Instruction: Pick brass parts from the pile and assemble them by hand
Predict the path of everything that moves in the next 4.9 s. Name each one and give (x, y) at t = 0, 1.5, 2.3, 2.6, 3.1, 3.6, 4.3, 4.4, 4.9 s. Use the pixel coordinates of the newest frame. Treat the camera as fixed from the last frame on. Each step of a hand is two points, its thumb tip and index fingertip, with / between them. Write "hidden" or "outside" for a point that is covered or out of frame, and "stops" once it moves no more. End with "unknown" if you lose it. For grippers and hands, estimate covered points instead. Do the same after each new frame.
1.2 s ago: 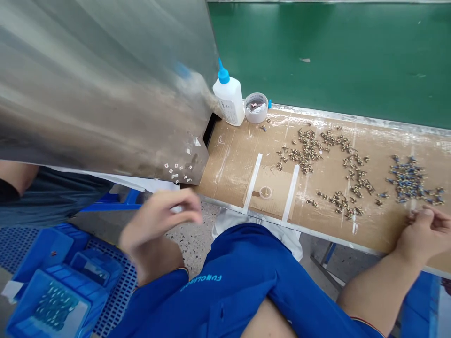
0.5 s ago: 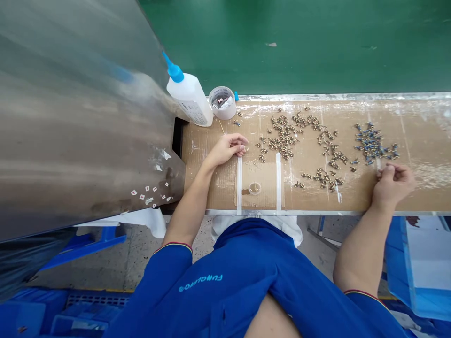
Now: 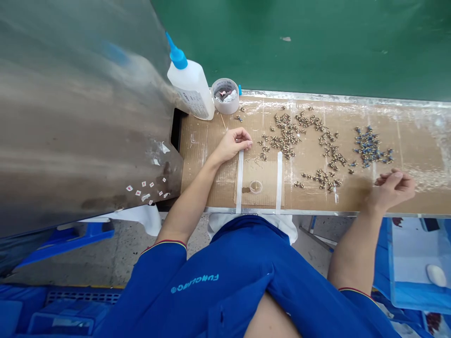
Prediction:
thin wooden toothpick: hidden (257, 184) (271, 150) (270, 150) (268, 151) (268, 152) (259, 182) (256, 184) hidden
small blue insert: hidden (260, 146) (264, 157) (264, 157) (264, 158) (264, 158) (264, 157) (264, 157) (261, 147)
left hand: (253, 144)/(249, 143) (260, 150)/(259, 149) (264, 159)/(263, 158) (263, 160)/(263, 159) (263, 160)/(262, 159) (263, 160)/(262, 160) (263, 160)/(261, 158) (263, 159)/(260, 157) (263, 152)/(257, 146)
right hand: (396, 166)/(386, 173) (258, 184)/(260, 188) (279, 145)/(280, 148) (276, 146)/(277, 149) (273, 148)/(274, 151) (272, 149)/(272, 153) (261, 186)/(259, 190) (259, 186)/(256, 188) (262, 158)/(265, 159)

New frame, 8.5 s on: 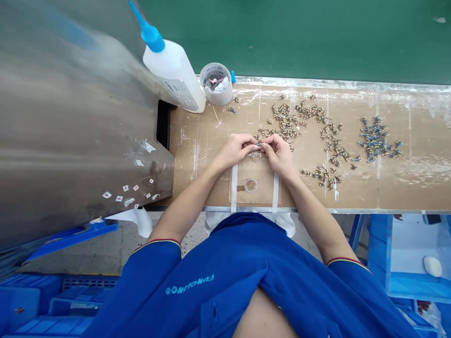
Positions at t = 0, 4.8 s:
right hand: (258, 142)/(261, 146) (384, 171)/(383, 169)

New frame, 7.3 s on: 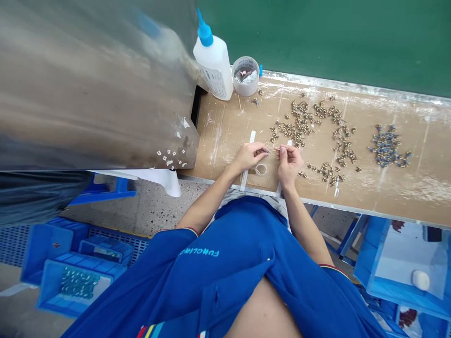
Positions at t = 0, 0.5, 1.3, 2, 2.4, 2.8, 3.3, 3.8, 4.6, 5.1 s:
thin wooden toothpick: (274, 150) (274, 150) (275, 162) hidden hidden hidden hidden hidden hidden hidden
small brass fitting: hidden hidden hidden hidden hidden hidden hidden (268, 130) (270, 147) (269, 149)
right hand: (282, 147)/(278, 149) (281, 149)/(277, 149) (278, 162)/(273, 163) (275, 140)/(267, 141) (271, 139)/(267, 142) (274, 141)/(267, 142) (271, 139)/(267, 139) (271, 137)/(266, 138) (269, 148)/(270, 149) (268, 149)/(268, 150)

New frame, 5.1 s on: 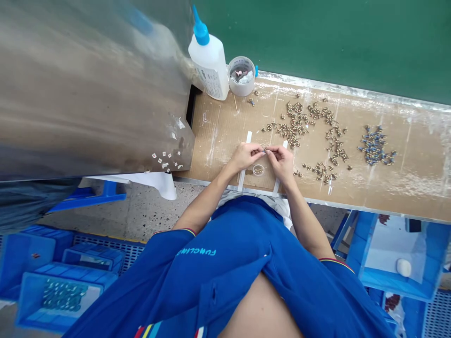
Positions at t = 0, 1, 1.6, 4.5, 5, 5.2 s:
right hand: (265, 150)/(265, 151) (263, 152)/(266, 155) (262, 151)/(265, 153) (367, 167)/(364, 165) (365, 167)/(365, 166) (363, 167)/(365, 167)

